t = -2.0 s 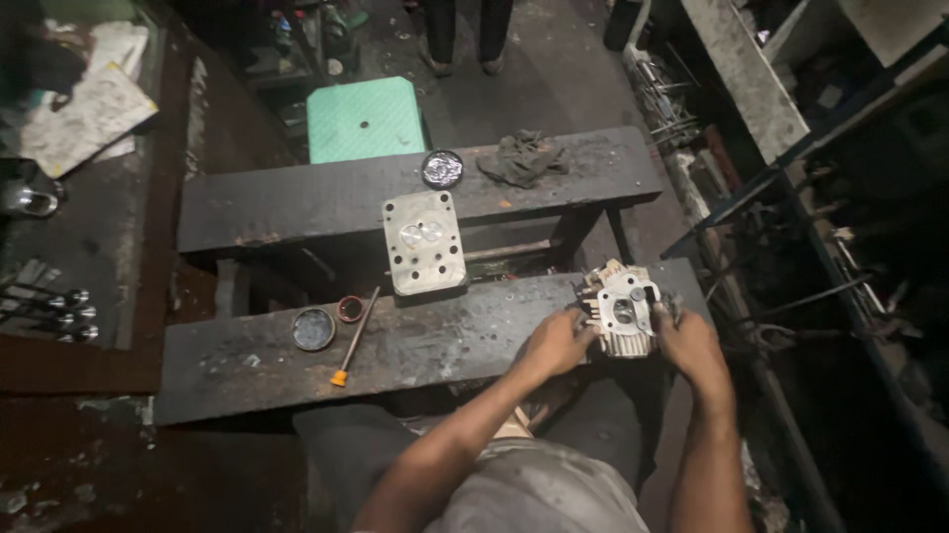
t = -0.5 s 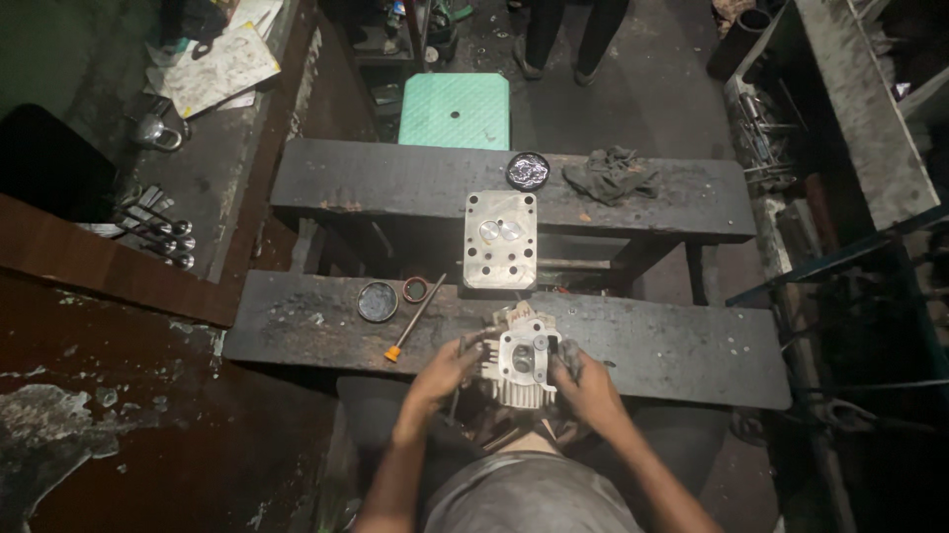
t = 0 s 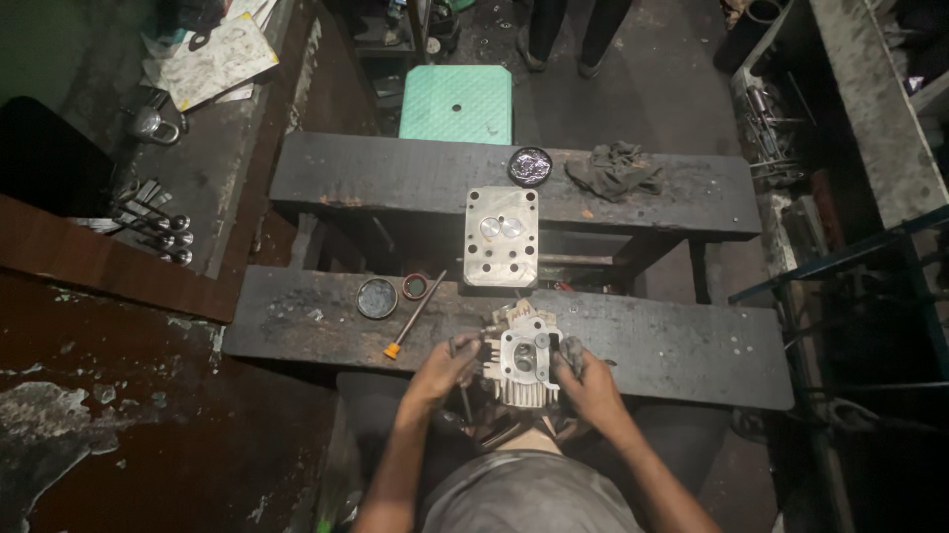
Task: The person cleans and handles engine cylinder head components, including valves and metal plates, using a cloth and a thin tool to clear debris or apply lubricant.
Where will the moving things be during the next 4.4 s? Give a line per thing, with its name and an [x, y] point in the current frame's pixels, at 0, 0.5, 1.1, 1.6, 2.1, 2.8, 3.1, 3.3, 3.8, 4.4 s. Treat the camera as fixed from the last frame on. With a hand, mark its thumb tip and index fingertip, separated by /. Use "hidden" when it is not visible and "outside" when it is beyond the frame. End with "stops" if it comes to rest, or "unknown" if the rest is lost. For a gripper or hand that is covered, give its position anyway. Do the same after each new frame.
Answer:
finned aluminium cylinder head: [522, 355] [528, 359] [541, 362] [544, 358] [536, 357] [543, 355] [549, 351] [550, 355] [553, 360] [540, 362]
dirty grey patterned rag: [571, 352] [578, 353] [587, 358] [589, 355] [584, 355] [590, 354] [596, 353] [599, 358] [603, 366] [590, 366]
thin grey rubber tube: [461, 370] [464, 349] [461, 341] [480, 334] [461, 330] [468, 335] [482, 331] [487, 331] [494, 332] [475, 333]
left hand: [480, 346]/[489, 343] [484, 356]/[483, 347] [468, 347]/[460, 340] [499, 365]/[496, 364] [474, 350]/[477, 358] [498, 362]/[497, 350] [503, 359]/[503, 356] [505, 354]/[505, 351] [506, 351]/[504, 345] [484, 346]/[466, 336]
right hand: [555, 360]/[560, 363] [562, 361]/[564, 361] [572, 367]/[571, 361] [575, 365]/[576, 366] [568, 364]/[569, 363] [573, 360]/[573, 362] [579, 361]/[577, 363] [584, 367]/[582, 369] [589, 375]/[586, 374] [576, 377]/[572, 368]

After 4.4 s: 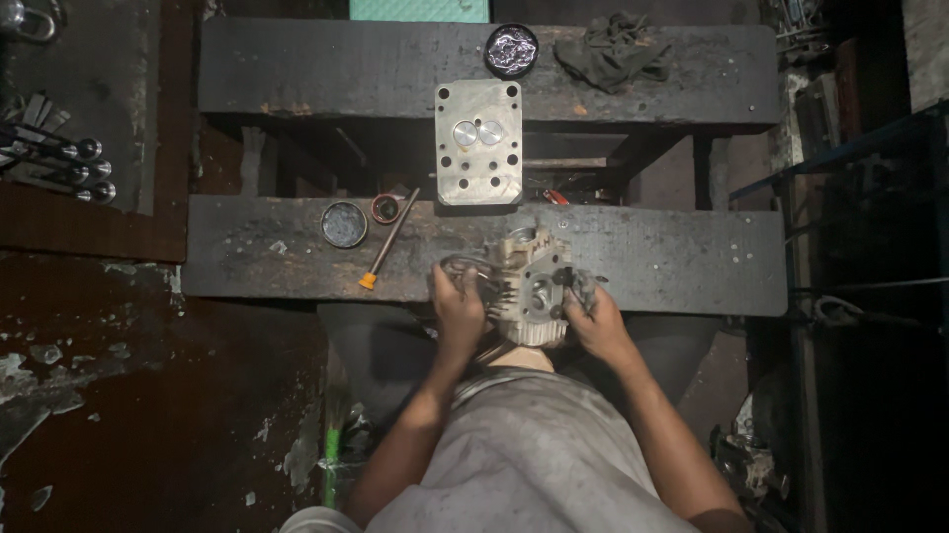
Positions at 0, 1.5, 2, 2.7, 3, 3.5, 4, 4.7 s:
finned aluminium cylinder head: [529, 289] [494, 289] [494, 283] [502, 283] stops
dirty grey patterned rag: [583, 287] [559, 274] [557, 264] [587, 264] [573, 279] [499, 309] [511, 326] [507, 350]
thin grey rubber tube: [460, 261] hidden hidden [405, 282] [434, 282] [441, 291] [451, 302] [516, 291]
left hand: [470, 273]/[450, 264] [457, 273]/[457, 267] [459, 277]/[464, 258] [395, 231]/[395, 218] [412, 233]/[410, 213] [468, 270]/[473, 271] [402, 256]/[399, 244] [506, 306]/[524, 307]
right hand: [567, 300]/[563, 291] [544, 283]/[549, 279] [542, 271]/[549, 267] [580, 273]/[580, 268] [562, 299]/[564, 272] [495, 327]/[488, 305] [523, 350]/[516, 322] [502, 345]/[491, 340]

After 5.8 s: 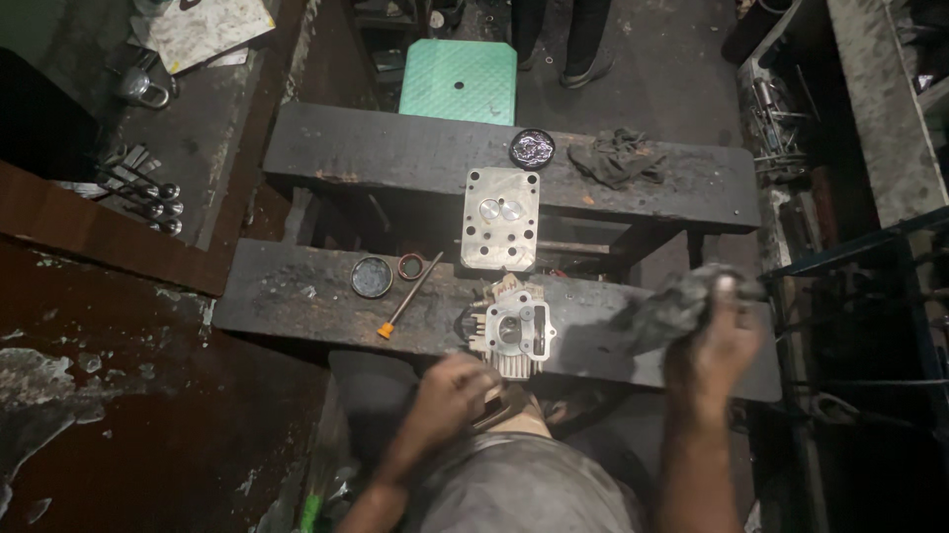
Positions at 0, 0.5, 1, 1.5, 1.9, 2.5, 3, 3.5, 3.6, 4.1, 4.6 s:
dirty grey patterned rag: [675, 308] [637, 322] [567, 344] [505, 374] [497, 376] [526, 344] [516, 379] [507, 414] [541, 406] [617, 388] [567, 359]
thin grey rubber tube: [483, 303] [442, 292] [459, 291] stops
left hand: [486, 378]/[490, 376] [446, 338]/[438, 337] [485, 346]/[472, 324] [477, 323]/[462, 330] [493, 345]/[471, 310] [506, 357]/[506, 313] [498, 347]/[498, 335] [515, 339]/[506, 306] [520, 316]/[513, 293] [509, 316]/[524, 294] [544, 340]/[512, 287]
right hand: [711, 286]/[698, 282] [652, 334]/[661, 294] [589, 347]/[583, 337] [552, 372]/[549, 369] [529, 403]/[540, 382] [535, 366]/[536, 358] [550, 392]/[548, 386] [531, 398]/[509, 378] [547, 397]/[530, 371] [599, 378]/[592, 330] [565, 376]/[579, 328]

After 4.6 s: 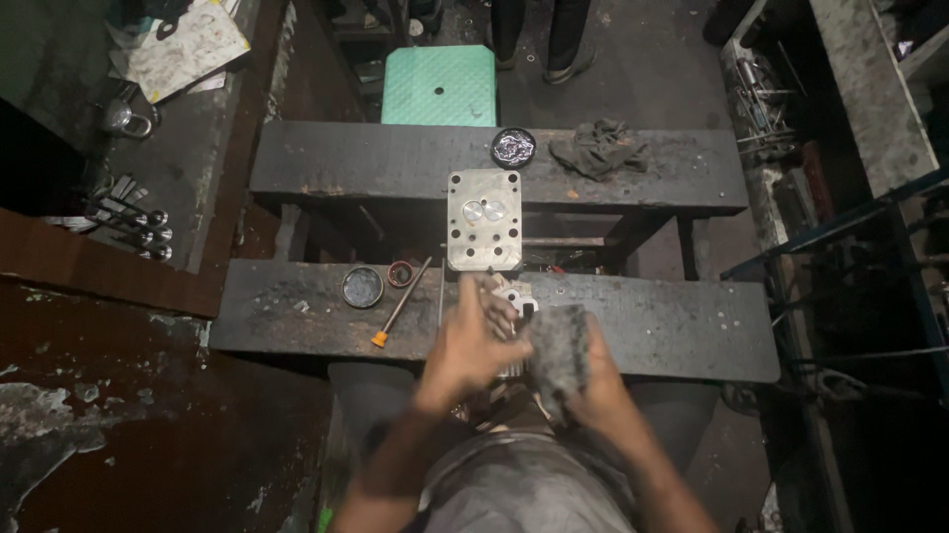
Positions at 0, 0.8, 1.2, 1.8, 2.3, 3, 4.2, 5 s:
dirty grey patterned rag: [558, 355] [542, 399] [537, 398] [535, 404] [529, 403] [533, 399] [531, 407] [535, 386]
small steel engine valve: hidden [493, 363] [491, 349] [510, 349] [496, 344] [498, 343] [501, 347] hidden
left hand: [531, 338]/[496, 287] [507, 374]/[476, 325] [501, 348]/[481, 324] [514, 364]/[523, 328] [507, 352]/[506, 348] [519, 355]/[511, 350] [512, 365]/[516, 345] [489, 345]/[508, 333]
right hand: [556, 373]/[567, 324] [539, 412]/[526, 392] [531, 409]/[517, 391] [543, 396]/[539, 373] [530, 399]/[515, 383] [540, 394]/[542, 371] [532, 398]/[527, 376] [540, 368]/[526, 348]

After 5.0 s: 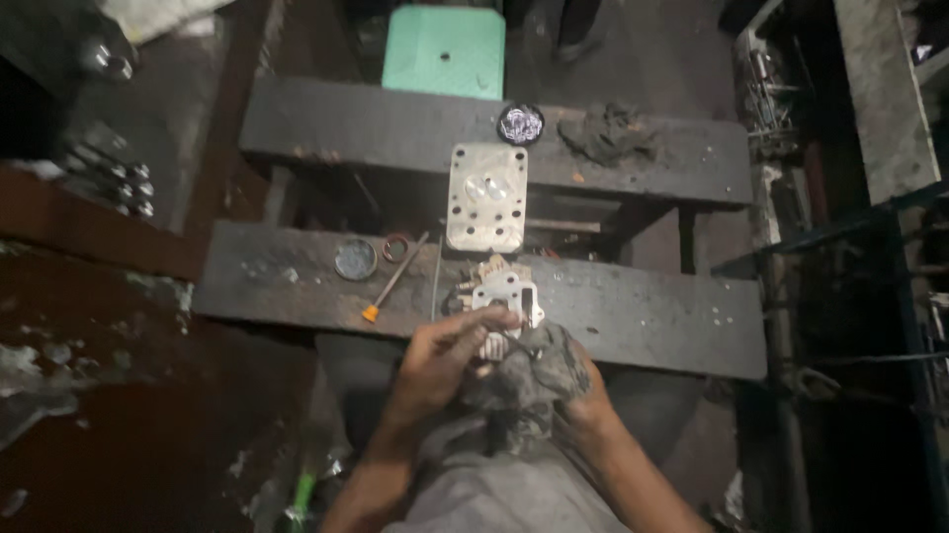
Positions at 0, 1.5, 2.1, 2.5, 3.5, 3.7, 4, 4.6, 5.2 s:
dirty grey patterned rag: [531, 379] [605, 337] stops
small steel engine valve: hidden [402, 379] [394, 374] [397, 376] [400, 370] [401, 352] [466, 347] [512, 379] [514, 377]
left hand: [484, 334]/[504, 322] [398, 366]/[394, 365] [390, 362]/[386, 359] [389, 364]/[386, 360] [379, 360]/[381, 349] [370, 334]/[377, 317] [445, 338]/[448, 323] [476, 363]/[485, 355] [475, 366]/[487, 359]
right hand: [535, 360]/[522, 338] [413, 282]/[371, 262] [379, 279]/[357, 265] [386, 284]/[358, 265] [430, 285]/[390, 244] [494, 359]/[456, 293] [530, 438]/[517, 335] [513, 422]/[528, 376] [519, 411]/[558, 363]

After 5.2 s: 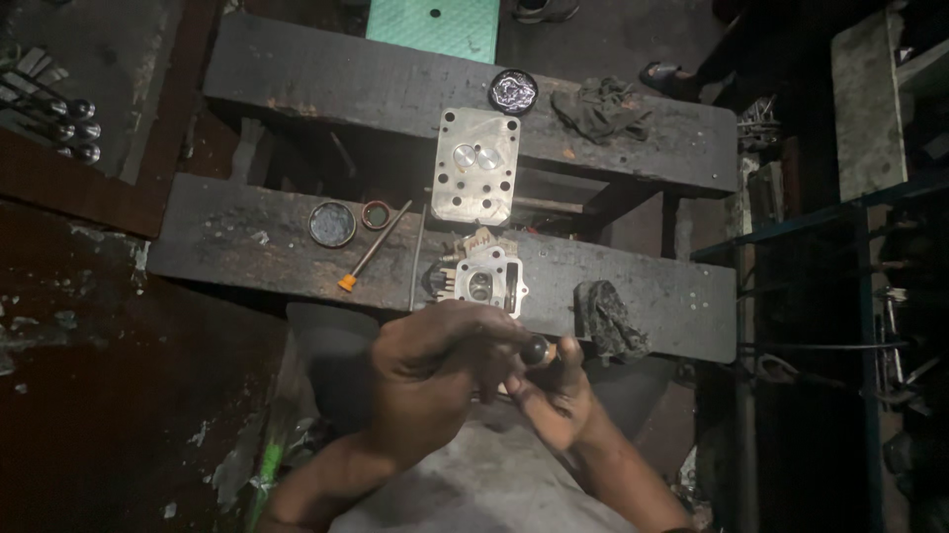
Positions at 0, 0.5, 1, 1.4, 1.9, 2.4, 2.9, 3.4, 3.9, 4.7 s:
small steel engine valve: [535, 351] [526, 336] [534, 339] [535, 340] [532, 339] [532, 340] [535, 340] [540, 339] [530, 324] [407, 358]
left hand: [492, 339]/[508, 331] [493, 331]/[507, 322] [506, 339]/[510, 321] [505, 327]/[509, 313] [510, 328]/[507, 312] [513, 326]/[510, 308] [515, 326]/[511, 313] [524, 322]/[512, 310] [516, 306]/[506, 297] [390, 341]/[386, 343]
right hand: [521, 387]/[568, 340] [530, 368]/[514, 335] [532, 372]/[547, 313] [523, 370]/[555, 328] [528, 360]/[530, 353] [530, 354]/[543, 318] [524, 351]/[543, 314] [523, 347]/[545, 329] [545, 352]/[540, 317] [558, 347]/[531, 304]

